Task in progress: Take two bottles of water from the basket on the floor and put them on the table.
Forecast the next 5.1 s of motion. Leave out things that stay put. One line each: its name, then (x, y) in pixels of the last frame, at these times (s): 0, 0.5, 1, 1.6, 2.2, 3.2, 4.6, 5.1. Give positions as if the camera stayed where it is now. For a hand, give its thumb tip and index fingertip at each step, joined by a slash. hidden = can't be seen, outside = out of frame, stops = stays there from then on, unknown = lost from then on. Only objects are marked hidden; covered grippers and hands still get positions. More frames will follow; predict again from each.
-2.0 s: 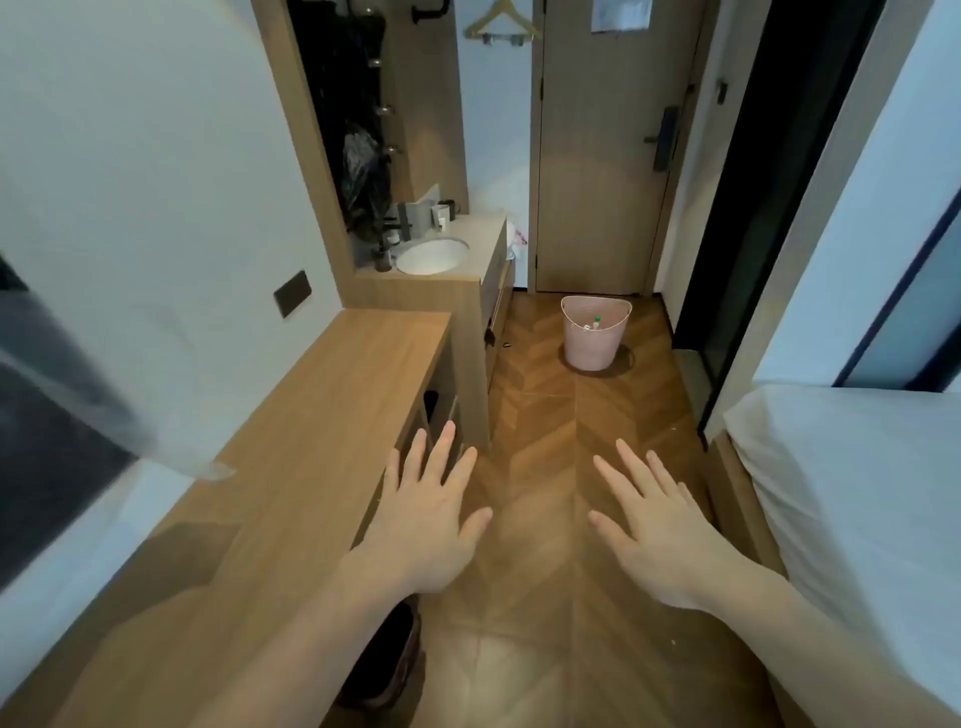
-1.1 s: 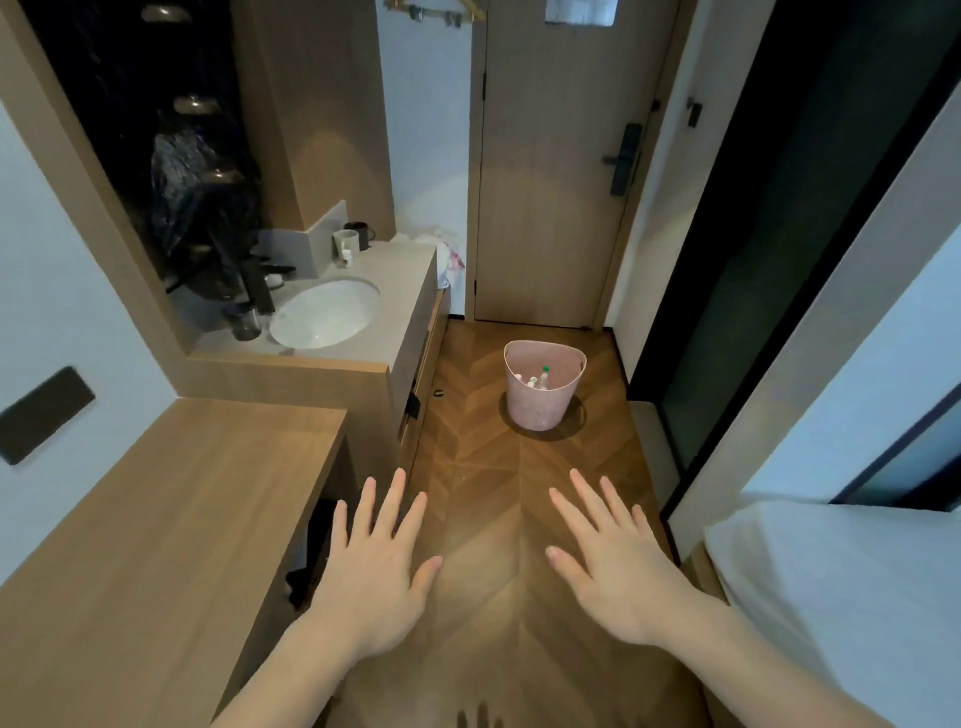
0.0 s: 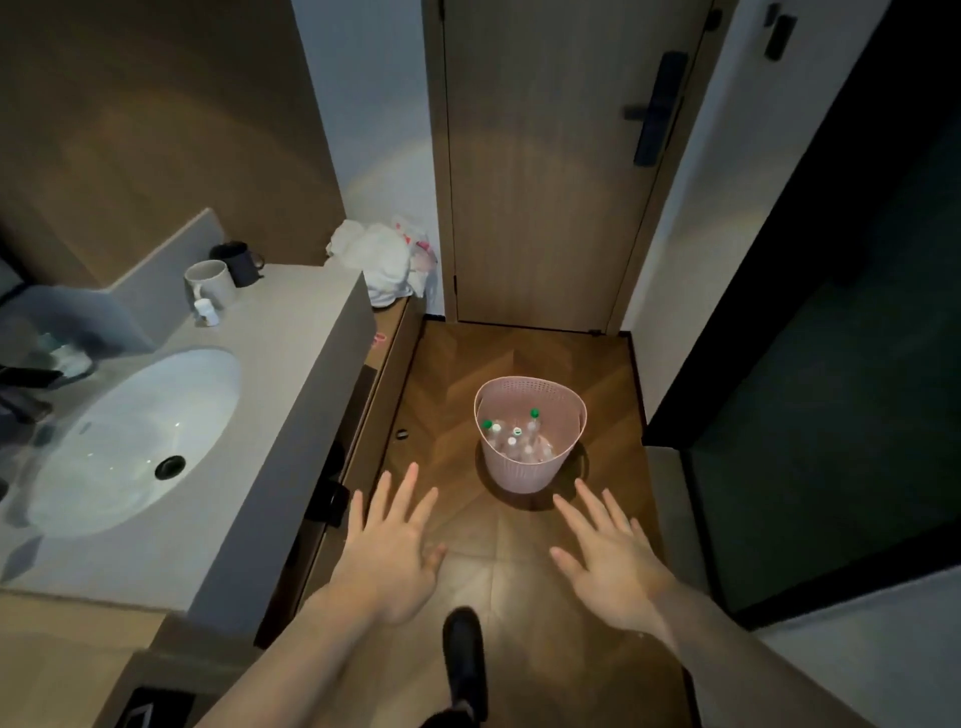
white-capped water bottle with blue label: hidden hidden (495, 451) (495, 451) (494, 449) (493, 394) outside hidden
white-capped water bottle with blue label: hidden hidden hidden (531, 430) (520, 459) (520, 386) (325, 633) outside
left hand: (447, 534)/(437, 477) (506, 398)/(501, 375) (531, 377)/(520, 373) (519, 423)/(516, 431) (504, 460)/(502, 452) (495, 401)/(485, 396) outside unknown
right hand: (552, 538)/(556, 487) (582, 402)/(586, 380) (581, 373)/(580, 366) (545, 427)/(541, 423) (524, 469)/(515, 464) (526, 385)/(529, 387) (270, 645)/(263, 629) outside

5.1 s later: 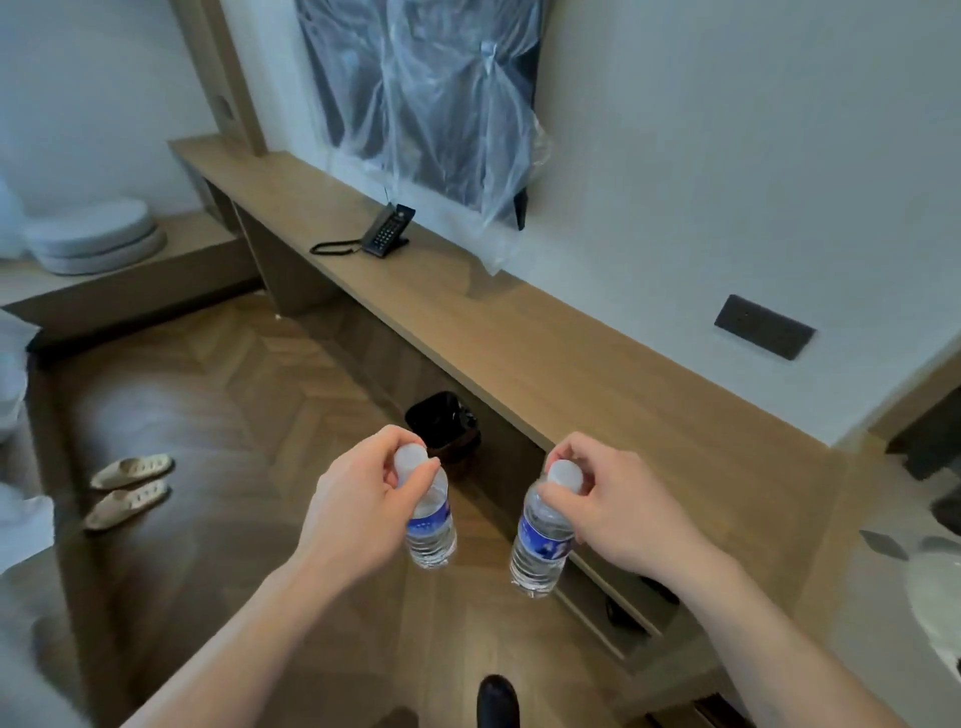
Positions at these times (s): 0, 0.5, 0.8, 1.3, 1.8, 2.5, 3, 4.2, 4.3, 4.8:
white-capped water bottle with blue label: (426, 513) (318, 347) (244, 293) (226, 232) (220, 178) (181, 141) (194, 140) (242, 146) (245, 147) (250, 149)
white-capped water bottle with blue label: (545, 533) (407, 337) (326, 288) (299, 238) (283, 181) (231, 140) (238, 143) (258, 141) stops
left hand: (434, 460)/(427, 462) (306, 295)/(297, 296) (233, 242)/(225, 245) (213, 179)/(208, 182) (204, 134)/(202, 136) (168, 100)/(168, 102) (181, 101)/(180, 101) (230, 115)/(233, 116) (234, 116)/(236, 117) (235, 117)/(242, 115)
right hand: (540, 483)/(551, 477) (390, 302)/(399, 298) (312, 253)/(322, 251) (285, 202)/(294, 202) (269, 153)/(276, 154) (221, 115)/(226, 114) (225, 119)/(229, 118) (249, 120)/(252, 120) (251, 121)/(254, 121) (249, 123)/(261, 123)

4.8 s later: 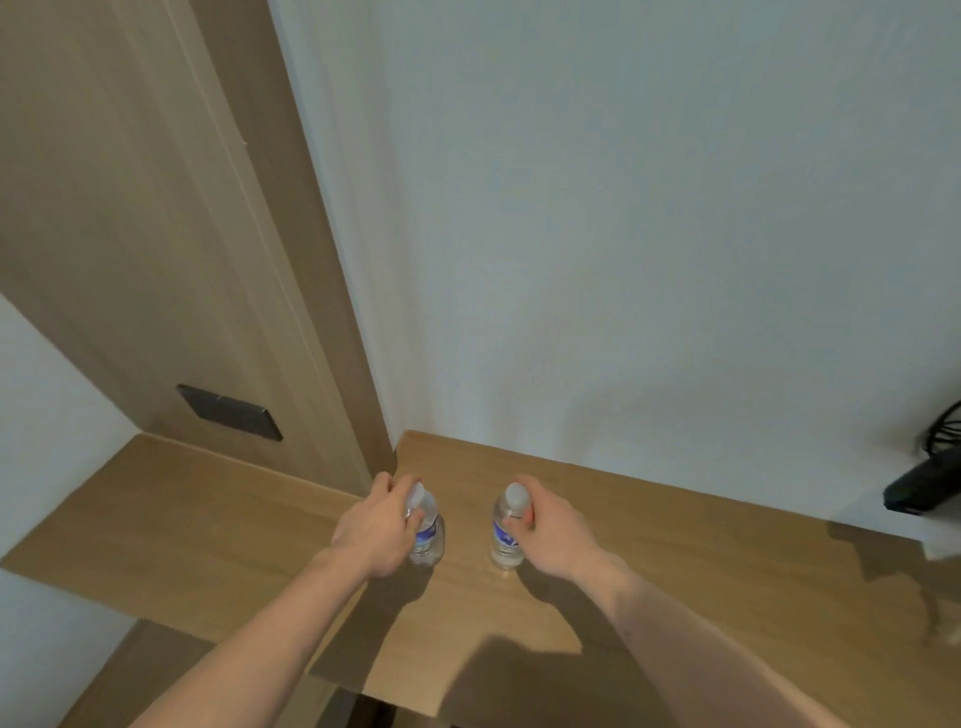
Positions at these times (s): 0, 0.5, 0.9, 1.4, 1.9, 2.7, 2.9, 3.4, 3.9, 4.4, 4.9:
left hand: (421, 503)/(416, 471) (508, 596)/(499, 521) outside/(824, 667) outside unknown
right hand: (508, 515)/(514, 479) (612, 606)/(625, 532) outside unknown

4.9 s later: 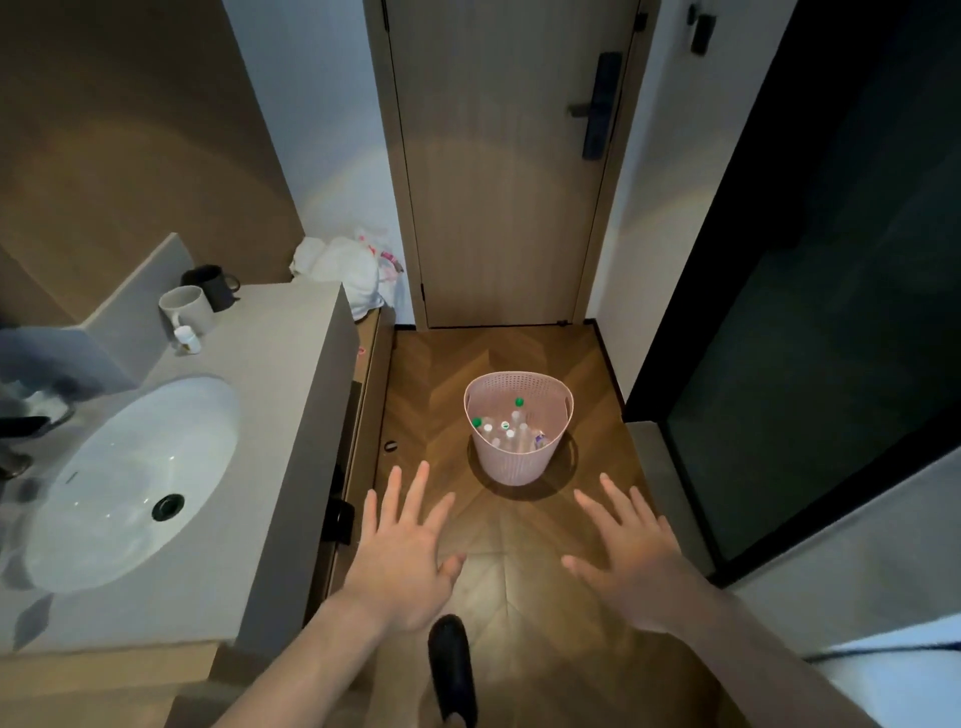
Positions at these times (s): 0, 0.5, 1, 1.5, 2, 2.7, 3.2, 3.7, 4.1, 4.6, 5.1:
green-capped clear water bottle: (482, 432) (482, 432) (482, 432) (482, 432) (482, 432) (479, 426) (485, 440) (487, 421) (474, 380) (431, 349) (390, 378)
green-capped clear water bottle: (517, 416) (517, 416) (517, 416) (517, 416) (517, 416) (516, 411) (522, 428) (528, 418) (516, 369) (484, 319) (428, 322)
left hand: (466, 541)/(454, 480) (455, 408)/(452, 379) (475, 357)/(469, 344) (472, 378)/(479, 359) (488, 408)/(490, 398) (491, 418)/(496, 405) (487, 425)/(491, 413) (493, 397)/(491, 397) (477, 352)/(474, 359) (436, 311)/(433, 311) (389, 329)/(385, 327)
right hand: (559, 545)/(578, 480) (529, 424)/(549, 395) (542, 355)/(552, 340) (532, 359)/(532, 356) (521, 395)/(525, 387) (516, 400)/(515, 391) (524, 418)/(523, 413) (528, 406)/(528, 403) (515, 351)/(518, 344) (477, 294)/(476, 294) (419, 300)/(413, 301)

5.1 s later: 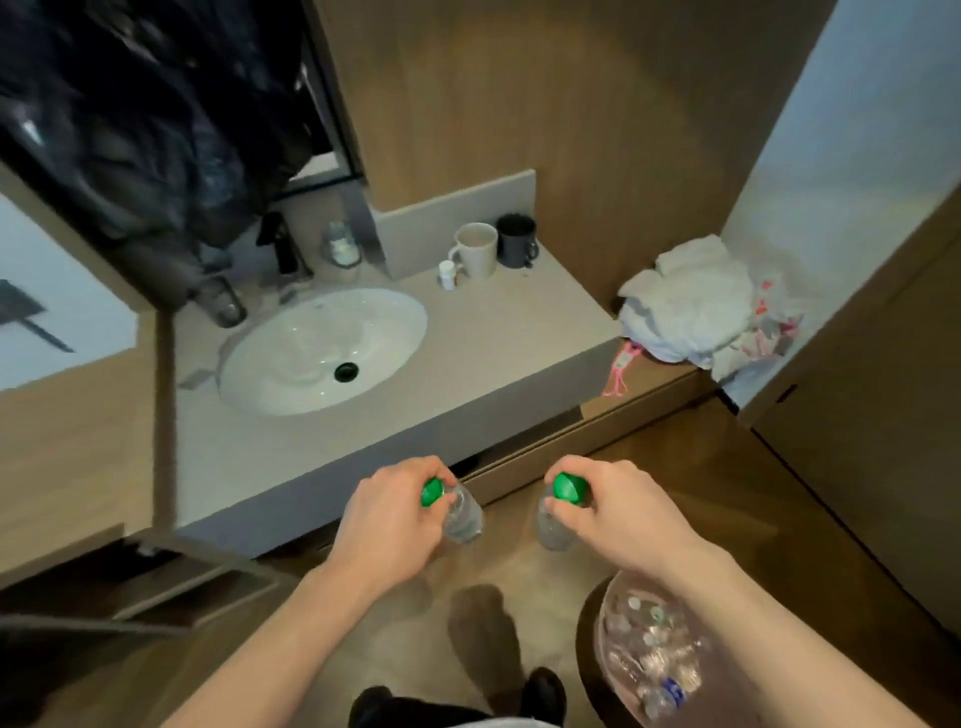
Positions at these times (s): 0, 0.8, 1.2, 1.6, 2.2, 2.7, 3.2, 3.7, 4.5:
green-capped clear water bottle: (455, 509) outside outside outside outside outside outside outside hidden
green-capped clear water bottle: (560, 515) outside outside outside outside outside outside hidden hidden
left hand: (457, 489)/(457, 482) outside outside outside unknown
right hand: (541, 498)/(544, 486) outside outside outside outside unknown

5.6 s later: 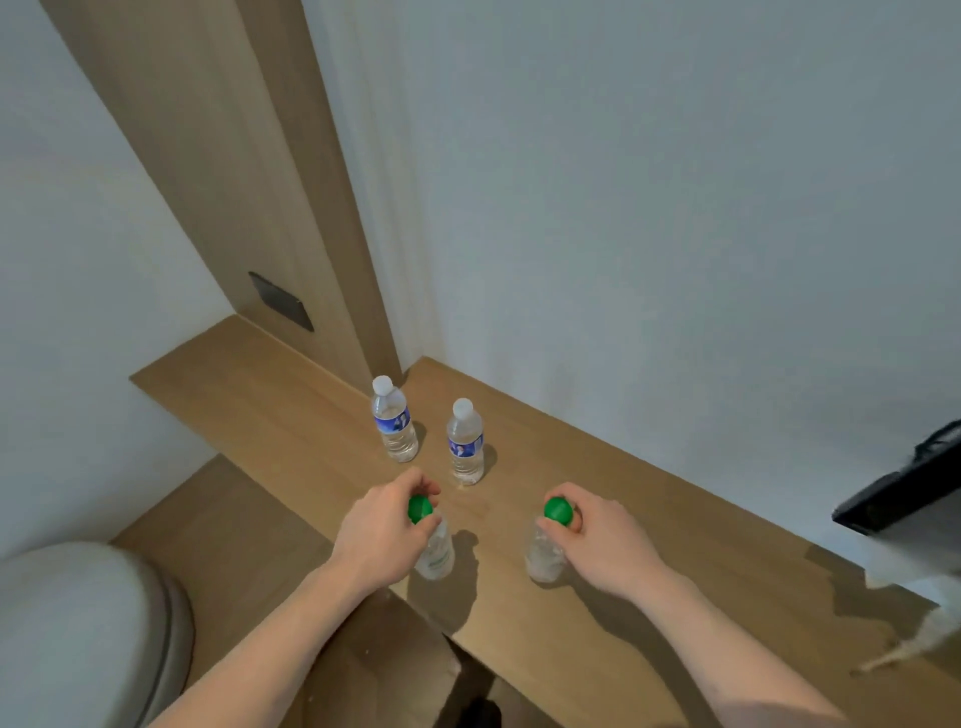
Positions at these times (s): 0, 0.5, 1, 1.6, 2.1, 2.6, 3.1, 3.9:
green-capped clear water bottle: (429, 540) (436, 513) (443, 499) (443, 499) hidden hidden hidden hidden
green-capped clear water bottle: (550, 542) (512, 514) (516, 515) (516, 515) hidden hidden hidden hidden
left hand: (439, 512)/(437, 495) (434, 483)/(436, 468) (466, 491)/(474, 460) outside unknown
right hand: (539, 513)/(542, 508) (504, 493)/(505, 480) (538, 515)/(562, 464) outside unknown

